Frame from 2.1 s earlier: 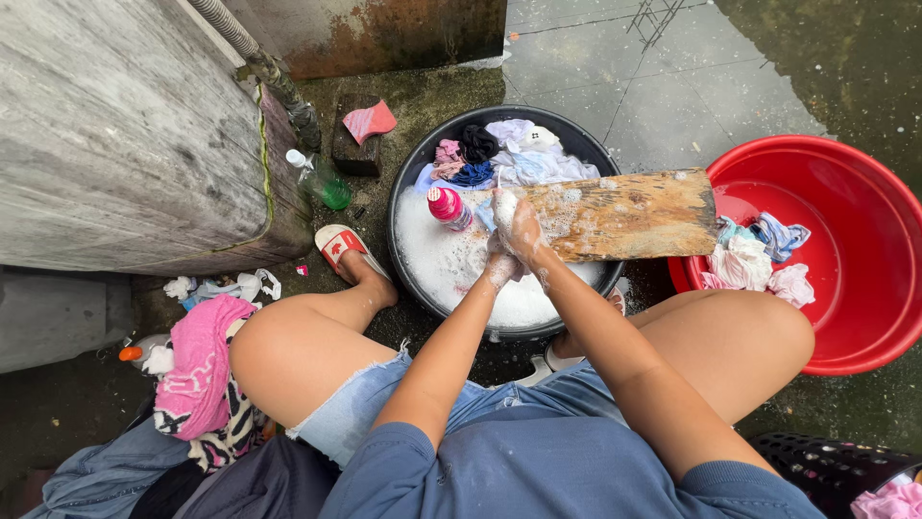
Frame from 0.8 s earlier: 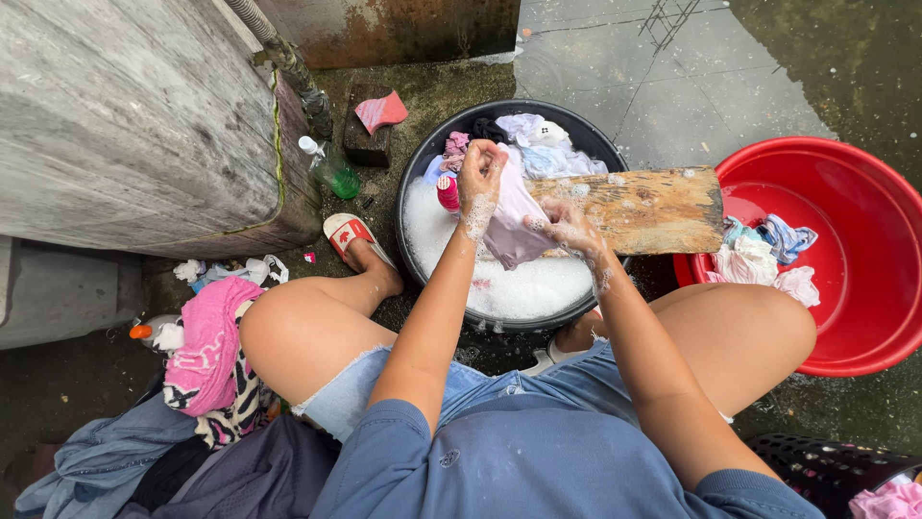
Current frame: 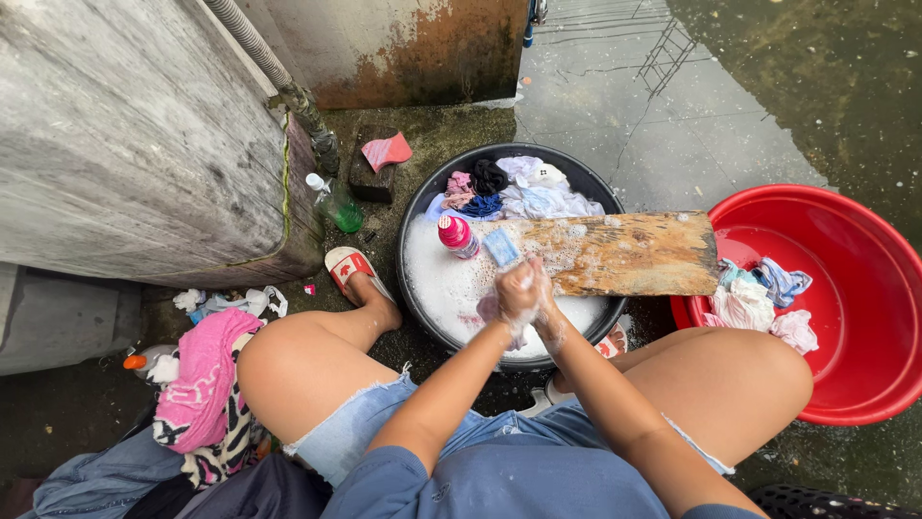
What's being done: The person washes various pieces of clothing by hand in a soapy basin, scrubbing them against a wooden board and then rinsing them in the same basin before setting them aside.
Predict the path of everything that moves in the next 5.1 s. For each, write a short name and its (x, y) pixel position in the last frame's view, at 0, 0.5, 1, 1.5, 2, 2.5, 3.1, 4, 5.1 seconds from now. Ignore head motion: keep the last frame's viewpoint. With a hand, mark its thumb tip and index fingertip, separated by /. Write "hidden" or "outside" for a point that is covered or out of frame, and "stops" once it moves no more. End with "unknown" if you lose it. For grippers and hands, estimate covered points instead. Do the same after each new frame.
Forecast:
pale lilac underwear: (507, 300) (506, 292) (503, 280) (515, 275) (502, 280) (510, 277) (519, 259) (520, 286) (516, 252)
left hand: (517, 248)/(514, 269) (507, 247)/(504, 265) (525, 239)/(521, 259) (505, 232)/(508, 247) (534, 242)/(530, 264) (513, 232)/(515, 251) (484, 232)/(482, 249) (485, 236)/(515, 239) (513, 262)/(497, 247)
right hand: (521, 257)/(512, 272) (515, 255)/(503, 261) (526, 256)/(508, 258) (529, 241)/(515, 239) (523, 244)/(510, 245) (522, 247)/(506, 252) (554, 223)/(538, 228) (506, 243)/(499, 236) (544, 230)/(536, 233)

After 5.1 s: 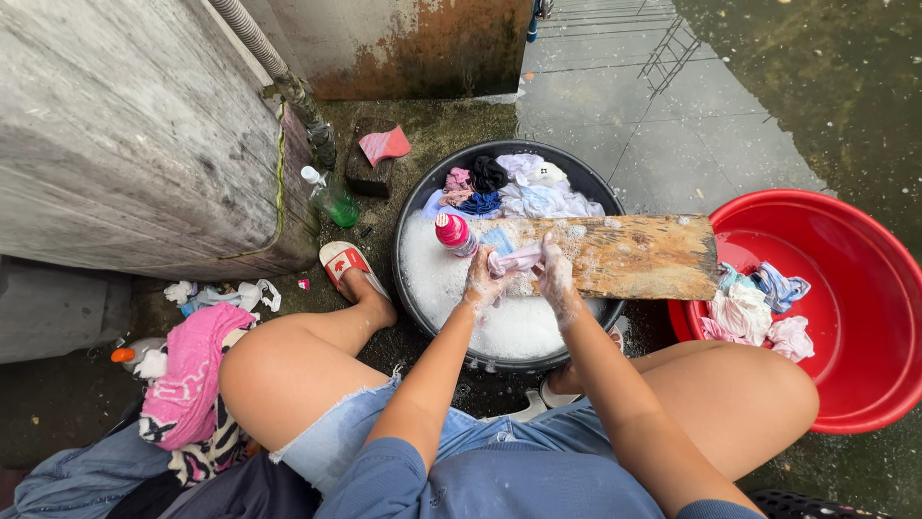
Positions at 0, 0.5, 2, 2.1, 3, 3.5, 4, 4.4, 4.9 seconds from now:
pale lilac underwear: (516, 261) (507, 324) (525, 282) (525, 280) (517, 285) (518, 283) (517, 296) (508, 302) (522, 262)
wooden washing board: (602, 258) (602, 258) (591, 215) (591, 209) (593, 218) stops
left hand: (513, 272)/(497, 256) (501, 335)/(504, 318) (524, 277)/(526, 266) (523, 274)/(524, 263) (512, 292)/(513, 275) (532, 257)/(529, 249) (506, 294)/(494, 302) (510, 314)/(497, 307) (520, 228)/(517, 217)
right hand: (546, 238)/(537, 241) (508, 339)/(518, 336) (527, 263)/(527, 258) (527, 264)/(531, 256) (509, 276)/(511, 265) (533, 251)/(519, 249) (515, 287)/(518, 289) (507, 287)/(513, 285) (519, 232)/(510, 238)

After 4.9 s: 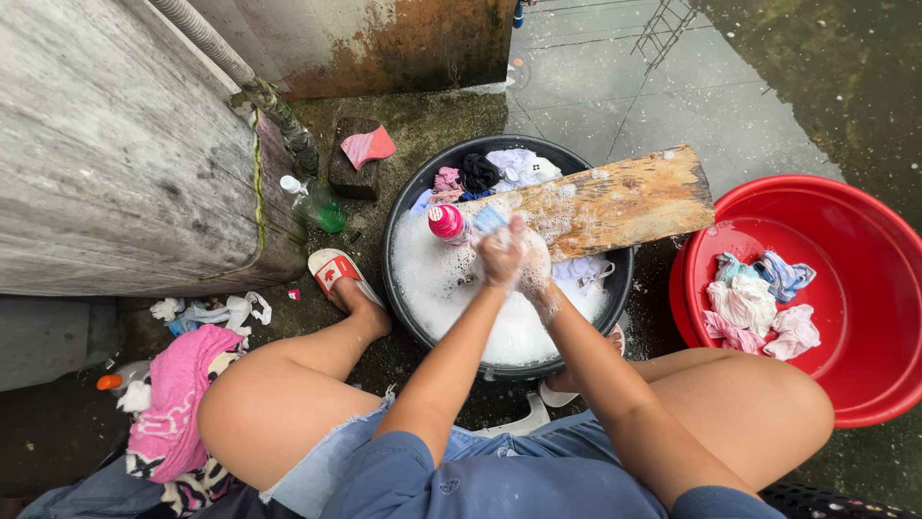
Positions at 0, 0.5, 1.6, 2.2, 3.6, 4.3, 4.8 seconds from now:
pale lilac underwear: (516, 259) (501, 269) (494, 277) (513, 287) (505, 268) (514, 271) (514, 261)
left hand: (511, 225)/(508, 214) (507, 224)/(505, 236) (479, 224)/(475, 228) (503, 274)/(524, 255) (515, 296)/(488, 268) (442, 244)/(477, 235) (469, 253)/(491, 233)
right hand: (511, 229)/(502, 234) (512, 237)/(502, 239) (499, 240)/(488, 247) (504, 267)/(498, 251) (526, 236)/(515, 244) (582, 221)/(555, 223) (547, 234)/(517, 221)

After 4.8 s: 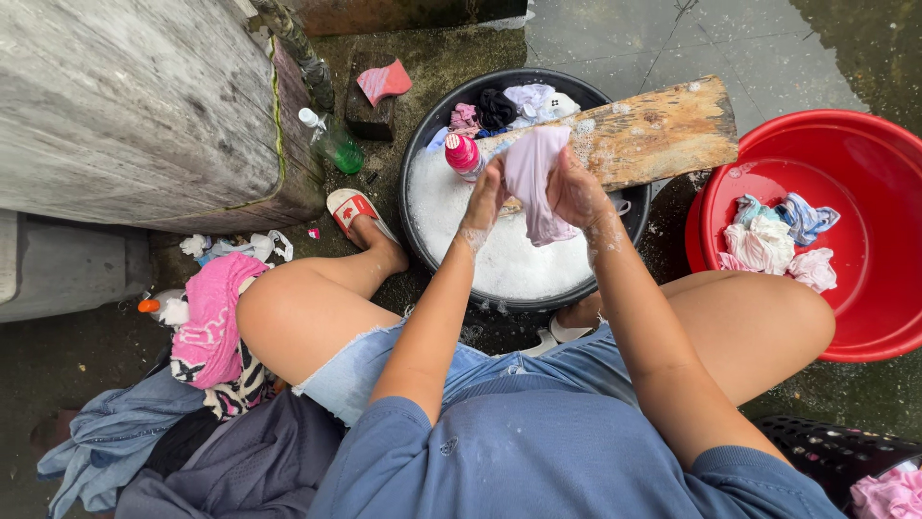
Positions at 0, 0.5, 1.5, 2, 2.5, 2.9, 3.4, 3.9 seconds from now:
pale lilac underwear: (537, 180) (528, 215) (534, 195) (498, 221) (515, 220) (535, 218) (516, 225) (519, 214)
left hand: (493, 169)/(515, 154) (549, 183)/(544, 202) (509, 166)/(519, 171) (519, 170)/(518, 196) (490, 157)/(493, 180) (540, 180)/(532, 202) (523, 164)/(515, 188) (495, 162)/(491, 180)
right hand: (574, 149)/(542, 141) (542, 189)/(531, 191) (546, 195)/(545, 179) (525, 183)/(513, 199) (528, 182)/(515, 198) (531, 184)/(522, 194) (527, 188)/(517, 199) (543, 185)/(526, 197)

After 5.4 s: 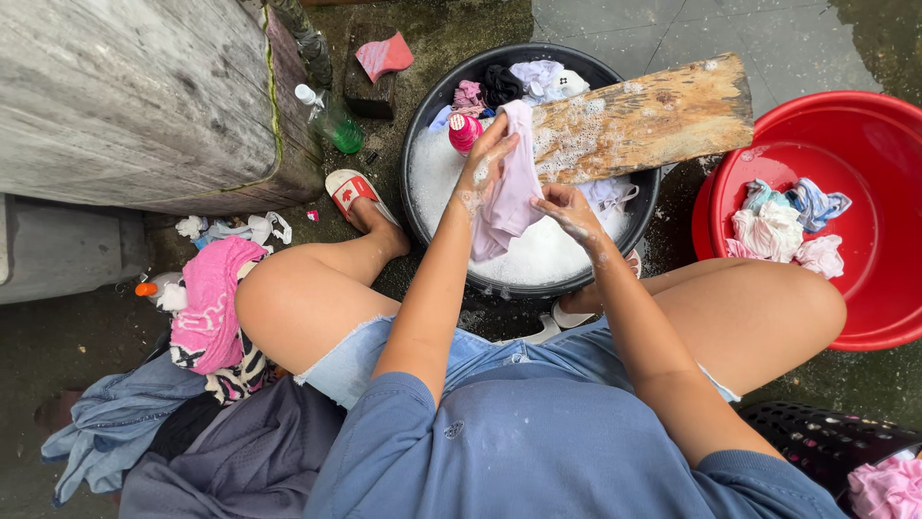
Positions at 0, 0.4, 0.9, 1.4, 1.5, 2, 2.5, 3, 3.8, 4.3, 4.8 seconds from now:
pale lilac underwear: (510, 185) (542, 217) (510, 222) (522, 209) (531, 202) (526, 211) (521, 227) (545, 264) (529, 183) (517, 204) (530, 207)
left hand: (516, 137)/(522, 116) (532, 166)/(530, 176) (534, 169)/(531, 187) (509, 163)/(497, 181) (517, 182)/(505, 195) (528, 148)/(533, 171) (505, 155)/(513, 164) (560, 220)/(553, 209) (537, 203)/(523, 172) (501, 161)/(506, 160) (542, 172)/(538, 178)
right hand: (537, 197)/(537, 202) (540, 182)/(533, 176) (532, 176)/(523, 195) (528, 189)/(525, 192) (562, 167)/(545, 174) (534, 168)/(524, 169) (524, 181)/(517, 184) (511, 192)/(502, 197) (536, 182)/(537, 174) (544, 197)/(538, 191) (544, 172)/(530, 176)

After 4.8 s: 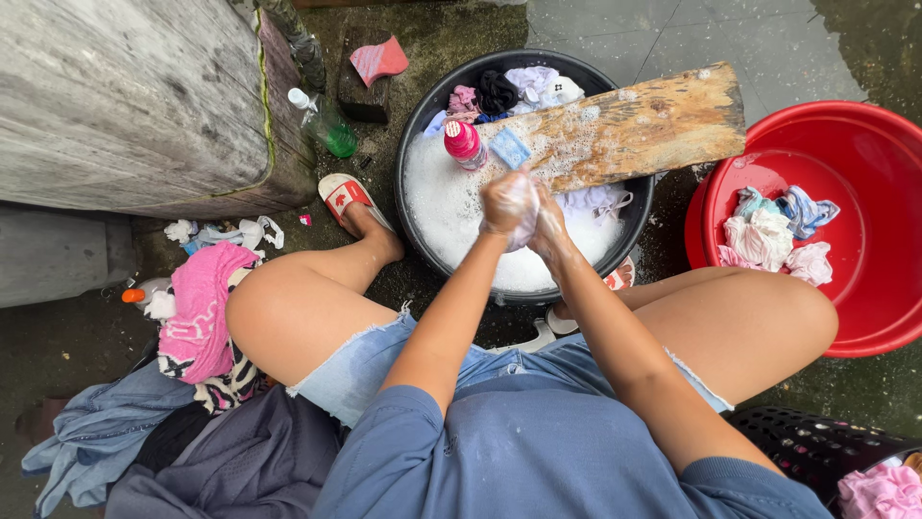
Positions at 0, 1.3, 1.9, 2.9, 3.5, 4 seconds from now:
pale lilac underwear: (524, 216) (524, 185) (524, 187) (530, 194) (518, 171) (524, 180)
left hand: (537, 182)/(533, 187) (535, 162)/(536, 159) (529, 172)/(520, 170) (535, 167)/(548, 172) (535, 168)/(526, 162) (518, 177)/(515, 171)
right hand: (539, 182)/(524, 185) (539, 183)/(535, 180) (541, 153)/(538, 168) (532, 139)/(512, 146) (523, 129)/(518, 136) (548, 156)/(542, 168)

